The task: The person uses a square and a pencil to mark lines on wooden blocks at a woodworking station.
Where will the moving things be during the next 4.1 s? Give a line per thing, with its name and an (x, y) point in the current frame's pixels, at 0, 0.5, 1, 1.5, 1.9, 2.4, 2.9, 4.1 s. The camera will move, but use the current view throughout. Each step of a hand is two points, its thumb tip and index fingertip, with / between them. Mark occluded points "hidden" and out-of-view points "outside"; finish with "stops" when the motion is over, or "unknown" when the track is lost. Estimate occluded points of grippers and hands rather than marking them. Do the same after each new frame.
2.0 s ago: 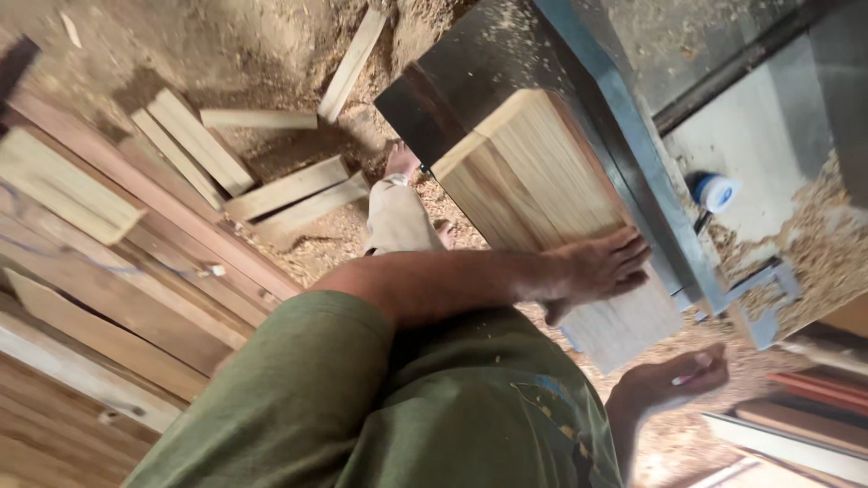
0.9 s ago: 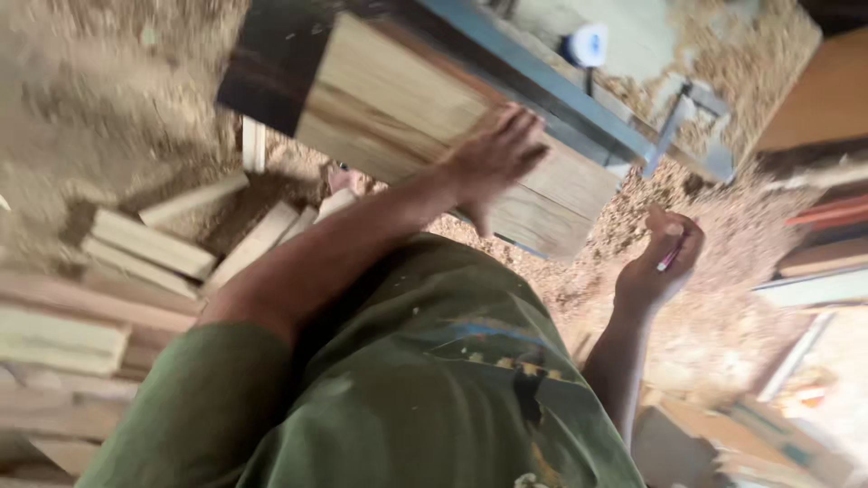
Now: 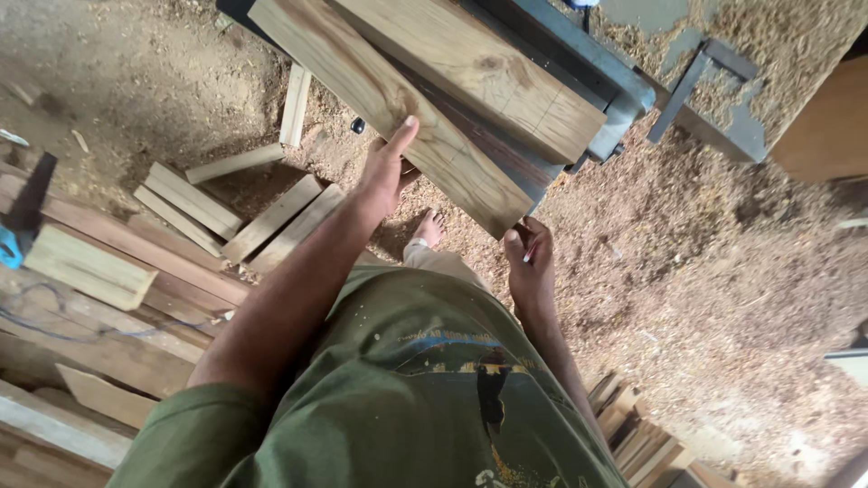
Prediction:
knotty wooden block: (391, 111) (317, 166) (205, 212) (210, 294) (255, 226) (270, 161) (267, 199) hidden
wooden block with a dark, cracked end: (271, 217) (271, 217) (271, 217) (271, 217) (271, 217) (271, 217) (271, 217) (288, 243)
pink pencil: (528, 252) hidden hidden hidden hidden (247, 148) hidden (288, 239)
left hand: (415, 127)/(411, 130) (358, 176)/(371, 165) (260, 207)/(287, 202) (313, 351)/(314, 350) (346, 337)/(335, 346) (354, 324)/(349, 329) (349, 324)/(346, 328) (331, 327)/(329, 326)
right hand: (513, 235)/(527, 225) (465, 248)/(472, 247) (369, 233)/(377, 243) (303, 274)/(319, 278) (282, 215)/(292, 215) (269, 177)/(249, 151) (278, 200)/(281, 214) (299, 247)/(269, 234)

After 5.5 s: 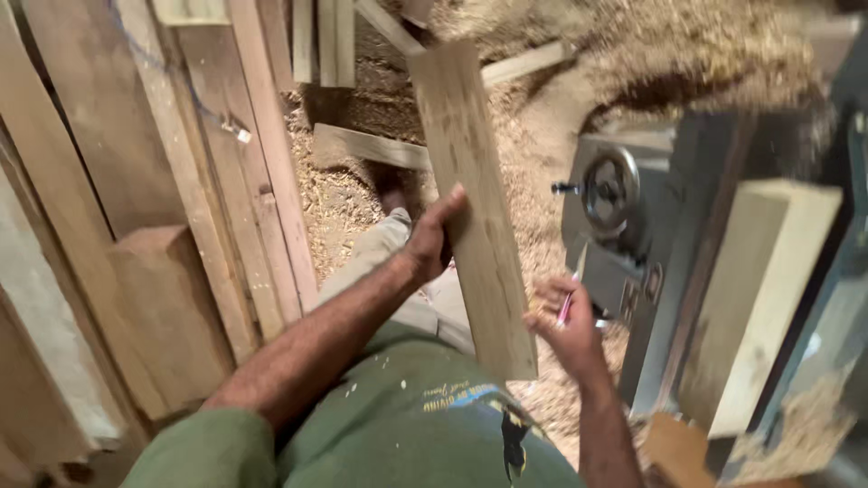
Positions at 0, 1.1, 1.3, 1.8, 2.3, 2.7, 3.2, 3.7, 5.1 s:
wooden block with a dark, cracked end: (475, 210) outside (772, 366) outside outside outside (764, 310) (707, 360) (752, 219)
pink pencil: (570, 296) hidden hidden (683, 416) (722, 387) outside (639, 452) hidden (660, 343)
left hand: (462, 188)/(483, 192) (729, 287)/(719, 265) (692, 337)/(697, 312) outside (836, 45)/(764, 58) outside (631, 370)/(679, 392) (761, 404)/(765, 314) (756, 132)/(696, 121)
right hand: (513, 320)/(545, 272) (601, 371)/(588, 334) (555, 318)/(546, 295) (701, 388)/(718, 380) (724, 356)/(754, 358) (827, 465)/outside (579, 374)/(627, 411) (534, 400)/(544, 353) (597, 301)/(652, 318)

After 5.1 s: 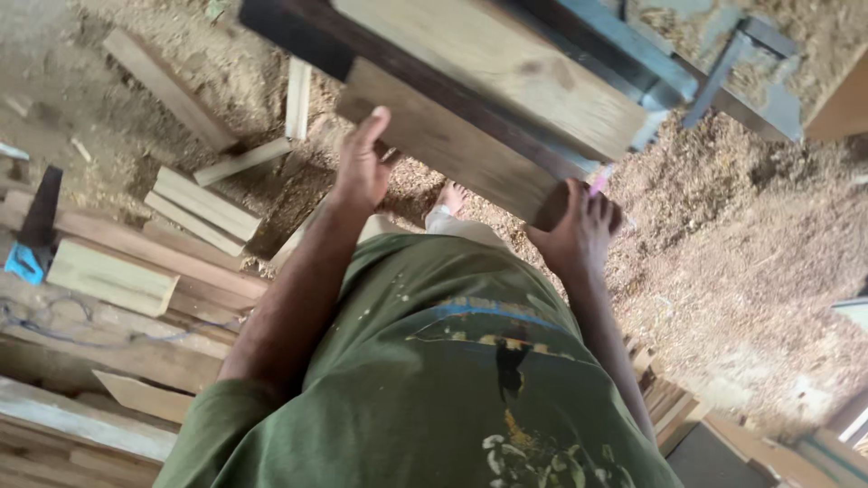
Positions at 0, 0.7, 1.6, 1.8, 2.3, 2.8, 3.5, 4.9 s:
wooden block with a dark, cracked end: (454, 146) (453, 156) (463, 159) (450, 156) (456, 170) stops
left hand: (386, 114)/(386, 115) (342, 106)/(339, 102) (350, 166)/(283, 116) (340, 175)/(287, 126) (339, 162)/(306, 123) (341, 151)/(309, 104) (342, 154)/(292, 106) (333, 134)/(320, 107)
right hand: (527, 234)/(571, 179) (588, 218)/(586, 206) (594, 235)/(608, 219) (591, 227)/(606, 226) (595, 216)/(602, 224) (598, 221)/(602, 232) (596, 213)/(599, 229) (594, 208)/(590, 232)

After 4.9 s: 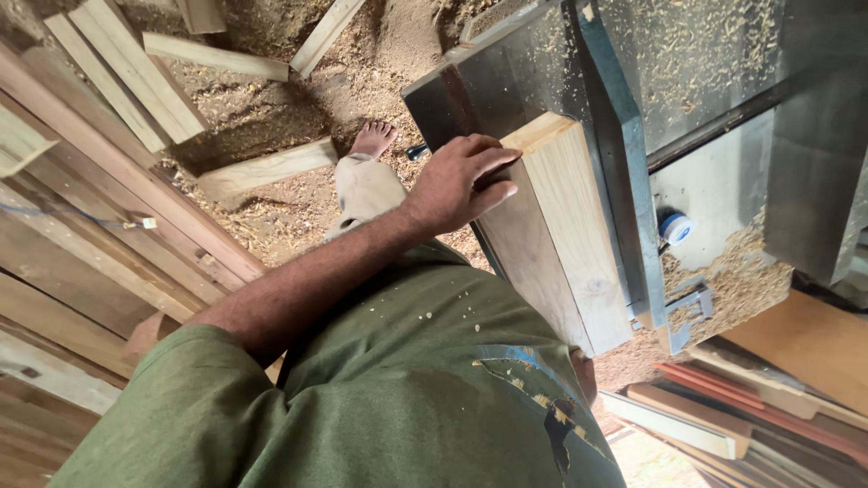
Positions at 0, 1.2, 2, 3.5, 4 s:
wooden block with a dark, cracked end: (532, 251) (527, 233) (525, 246) (494, 233) (494, 233)
pink pencil: hidden hidden hidden (729, 340) (591, 277)
metal try square: (692, 301) (692, 301) (692, 301) (689, 328) (511, 233)
left hand: (513, 193)/(512, 154) (480, 207)/(453, 133) (481, 219)/(468, 162) (514, 269)/(515, 224) (529, 258)/(531, 218)
right hand: (583, 342)/(560, 348) (607, 348)/(588, 358) (696, 396)/(687, 404) (708, 320)/(710, 319) (596, 262)/(567, 256)

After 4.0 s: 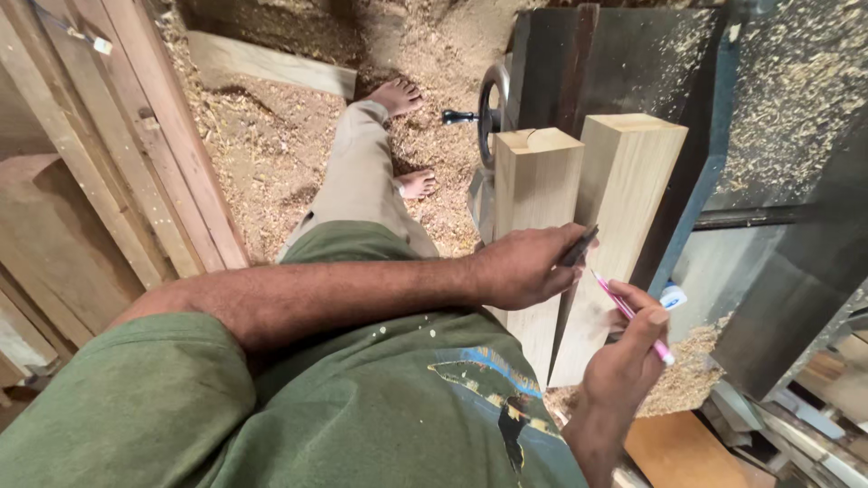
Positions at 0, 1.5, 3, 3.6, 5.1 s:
wooden block with a dark, cracked end: (534, 230) (534, 230) (534, 230) (534, 230) (573, 265)
pink pencil: (632, 317) (572, 221) (601, 197) (604, 205) (650, 387)
metal try square: (579, 247) (581, 143) (574, 141) (576, 139) (711, 393)
left hand: (574, 276)/(590, 241) (518, 164)/(518, 140) (510, 151)/(506, 145) (513, 155)/(516, 142) (590, 194)/(605, 166)
right hand: (651, 306)/(611, 289) (564, 198)/(592, 177) (563, 181)/(582, 178) (564, 183)/(583, 181) (654, 376)/(641, 373)

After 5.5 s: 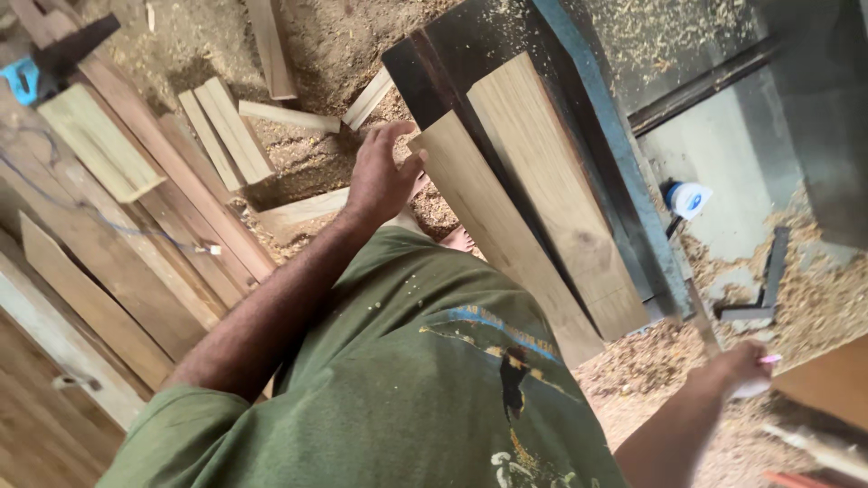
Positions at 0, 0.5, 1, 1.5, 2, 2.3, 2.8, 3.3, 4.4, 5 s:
wooden block with a dark, cracked end: (502, 233) (473, 217) (487, 258) (482, 255) (478, 253) (478, 253) (476, 253) (473, 252) (491, 244) (472, 238)
pink pencil: (769, 359) (586, 344) (578, 368) (569, 381) (568, 381) (568, 381) (567, 381) (566, 381) (568, 373) (595, 385)
left hand: (420, 155)/(407, 128) (394, 125)/(394, 89) (423, 148)/(418, 109) (418, 150)/(417, 114) (414, 149)/(415, 116) (412, 147)/(399, 92) (410, 144)/(401, 111) (409, 145)/(402, 114) (472, 224)/(511, 206) (484, 222)/(530, 196)
right hand: (748, 317)/(750, 320) (579, 328)/(582, 319) (576, 354)/(563, 355) (567, 359)/(553, 359) (565, 357)/(549, 358) (563, 354)/(547, 355) (561, 355)/(550, 354) (558, 355)/(543, 357) (548, 333)/(535, 340) (583, 369)/(581, 361)

